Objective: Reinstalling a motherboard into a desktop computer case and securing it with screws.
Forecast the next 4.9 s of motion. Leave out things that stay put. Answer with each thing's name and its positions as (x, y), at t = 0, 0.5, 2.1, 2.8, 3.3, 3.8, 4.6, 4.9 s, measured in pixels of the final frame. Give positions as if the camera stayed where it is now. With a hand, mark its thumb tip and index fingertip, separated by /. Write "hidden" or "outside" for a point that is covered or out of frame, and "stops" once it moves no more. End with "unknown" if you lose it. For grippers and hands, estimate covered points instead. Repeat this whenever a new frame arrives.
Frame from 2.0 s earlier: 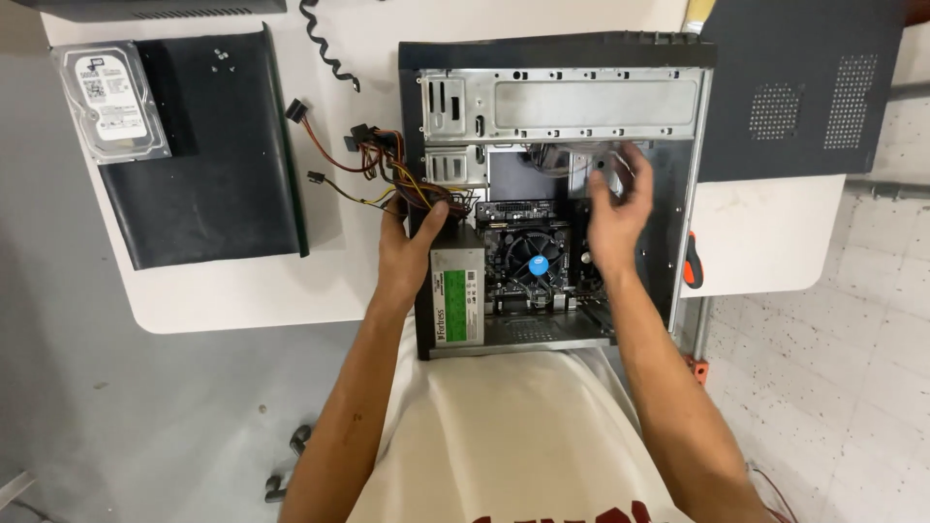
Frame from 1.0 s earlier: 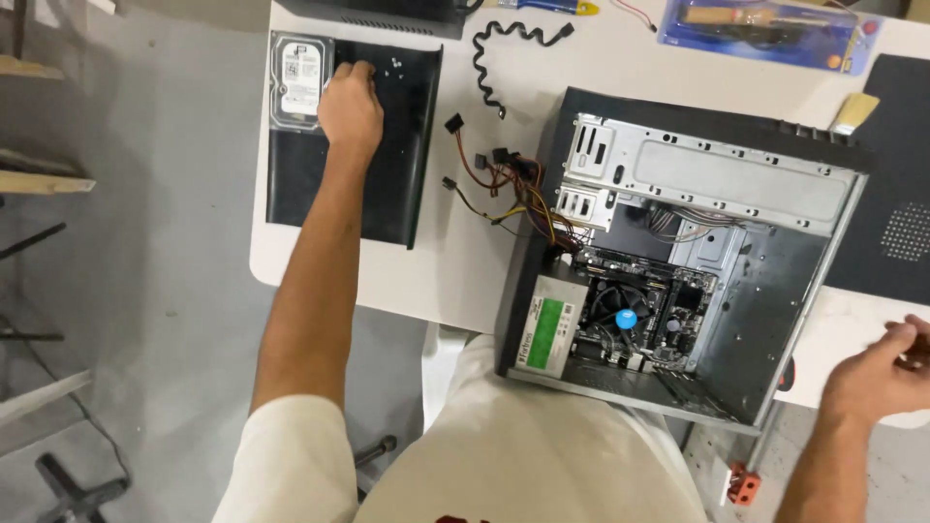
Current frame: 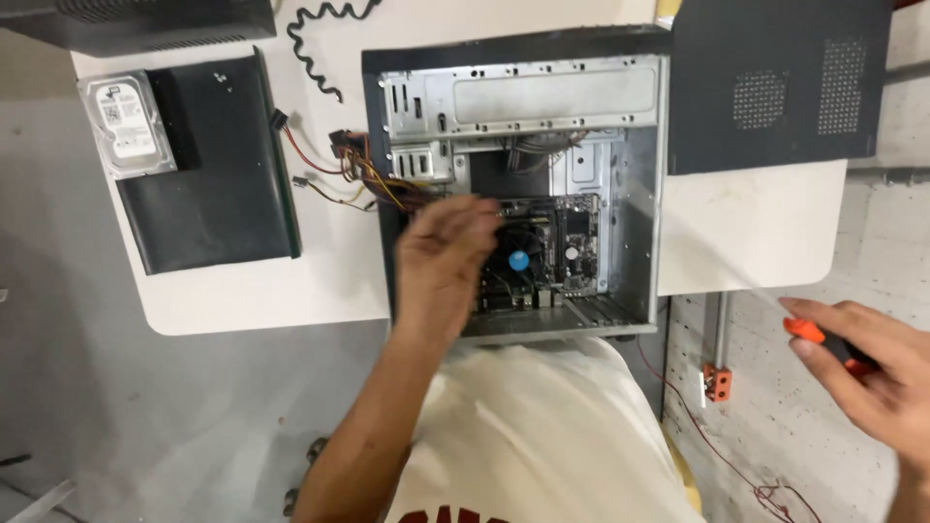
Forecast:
long screwdriver with orange and black handle: (799, 328) (859, 397) (685, 224) (536, 205) (529, 206) (525, 207) (475, 227) (462, 226)
small silver screw: hidden (582, 266) (481, 197) hidden hidden hidden hidden hidden
left hand: (476, 231)/(462, 207) (571, 278)/(573, 253) (571, 226)/(529, 193) (570, 229)/(517, 222) (571, 228)/(520, 227) (578, 223)/(529, 210) (495, 303)/(467, 298) (455, 254)/(450, 247)
right hand: (799, 345)/(794, 309) (882, 429)/(852, 368) (737, 243)/(731, 207) (539, 221)/(545, 197) (532, 219)/(538, 198) (529, 220)/(535, 199) (465, 238)/(503, 217) (481, 274)/(432, 269)

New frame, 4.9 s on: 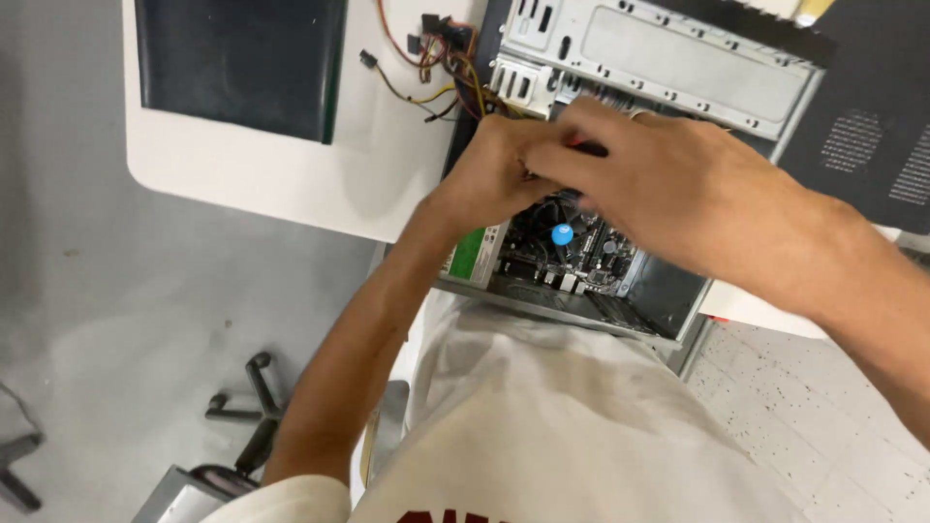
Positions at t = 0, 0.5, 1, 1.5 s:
long screwdriver with orange and black handle: (584, 148) (563, 159) (556, 157) (565, 156)
left hand: (572, 175)/(575, 163) (573, 182)/(578, 146) (576, 167)/(580, 146) (575, 198)/(596, 111)
right hand: (608, 204)/(550, 181) (543, 173)/(601, 145) (561, 217)/(543, 129) (550, 177)/(591, 142)

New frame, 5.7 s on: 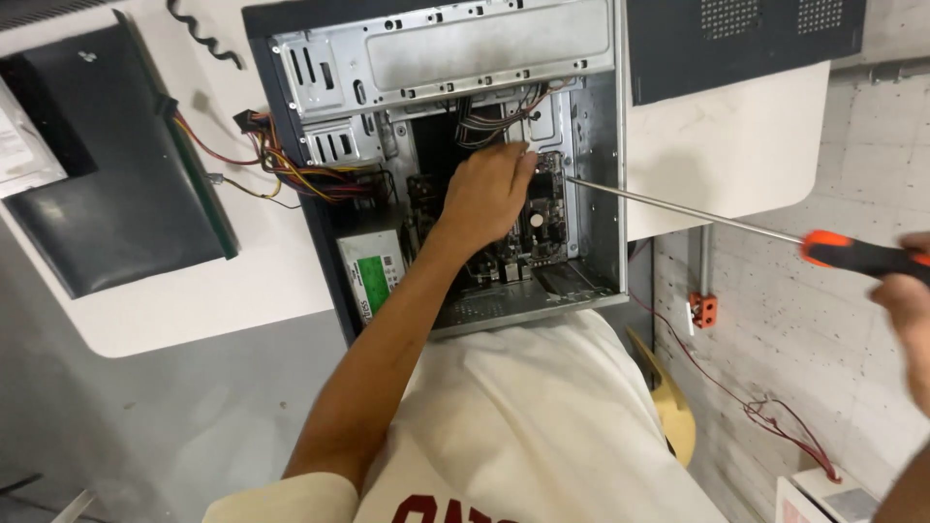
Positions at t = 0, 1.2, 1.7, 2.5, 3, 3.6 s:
long screwdriver with orange and black handle: (814, 245) (657, 177) (616, 177) (562, 194) (564, 207) (570, 186)
small silver screw: (568, 179) (515, 151) hidden hidden hidden hidden
left hand: (531, 155)/(524, 177) (497, 172)/(512, 182) (523, 196)/(550, 164) (565, 208)/(581, 204) (576, 215)/(564, 200) (560, 199)/(586, 157)
right hand: (881, 283)/(895, 243) (682, 181)/(700, 173) (620, 197)/(636, 173) (615, 197)/(570, 186) (528, 229)/(599, 173) (533, 200)/(605, 173)

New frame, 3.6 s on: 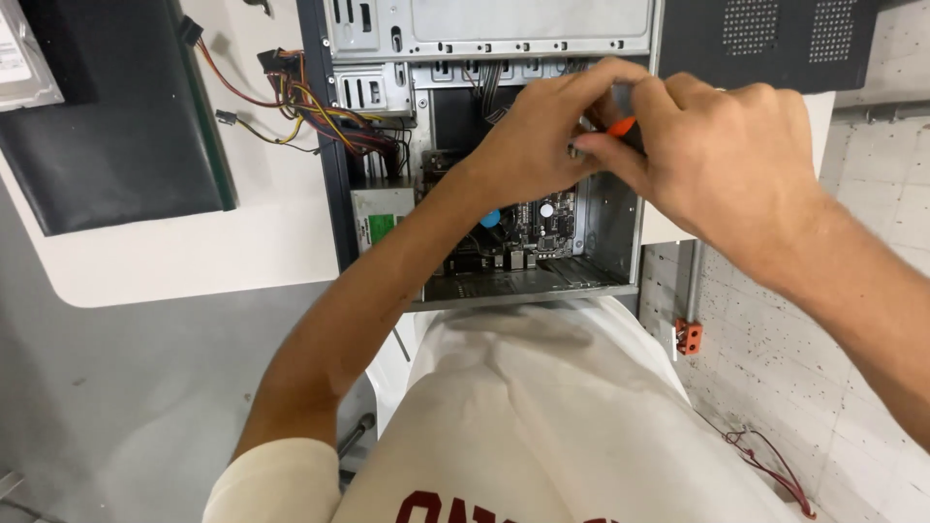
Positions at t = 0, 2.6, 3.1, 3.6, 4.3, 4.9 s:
long screwdriver with orange and black handle: (620, 129) hidden hidden (839, 247) (737, 169) (703, 151)
small silver screw: hidden (577, 237) (659, 208) (598, 169) (596, 121) (587, 108)
left hand: (604, 148)/(644, 95) (565, 230)/(576, 220) (644, 198)/(653, 202) (581, 128)/(594, 137) (551, 181)/(566, 141) (552, 181)/(567, 142)

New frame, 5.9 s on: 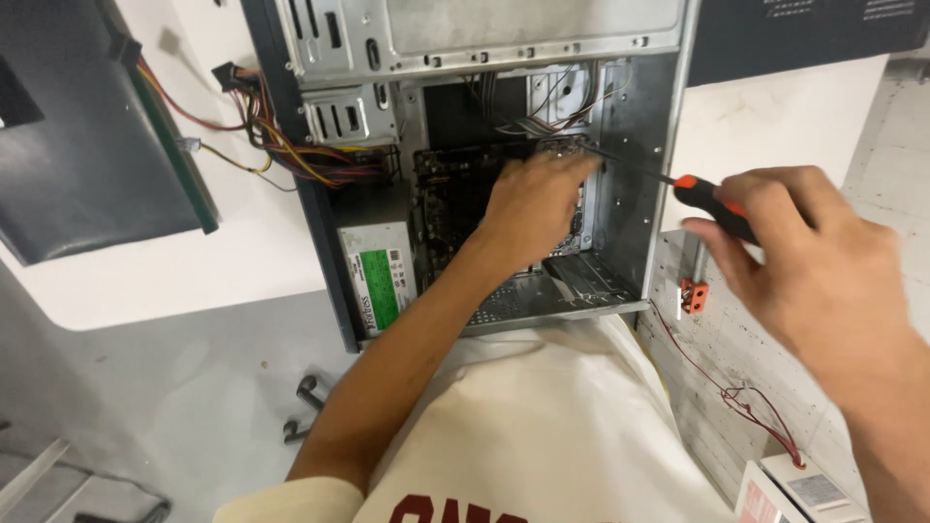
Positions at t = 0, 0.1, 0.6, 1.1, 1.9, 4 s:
long screwdriver with orange and black handle: (693, 189) (684, 196) (669, 191) (692, 199) (709, 191) (675, 185)
left hand: (557, 196)/(600, 158) (637, 230)/(646, 147) (661, 202)/(718, 188) (677, 227)/(678, 207) (697, 221)/(718, 188) outside
right hand: (694, 221)/(733, 193) (681, 234)/(722, 188) (764, 215)/(714, 189) (649, 215)/(769, 221) (698, 267)/(734, 135) (697, 222)/(732, 190)

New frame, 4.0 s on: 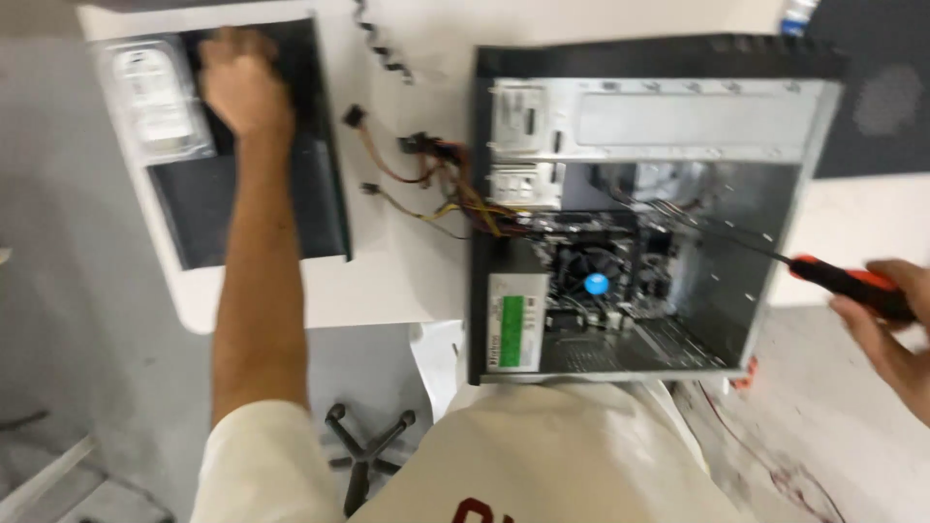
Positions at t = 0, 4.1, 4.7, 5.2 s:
long screwdriver with orange and black handle: (806, 267) (890, 394) (844, 387) (829, 396)
small silver screw: hidden (674, 324) (699, 332) hidden
left hand: (262, 51)/(264, 51) (715, 277)/(695, 255) (698, 252)/(686, 234) (734, 325)/(749, 289)
right hand: (830, 301)/(864, 277) outside (868, 388)/(887, 394) (838, 405)/(859, 405)

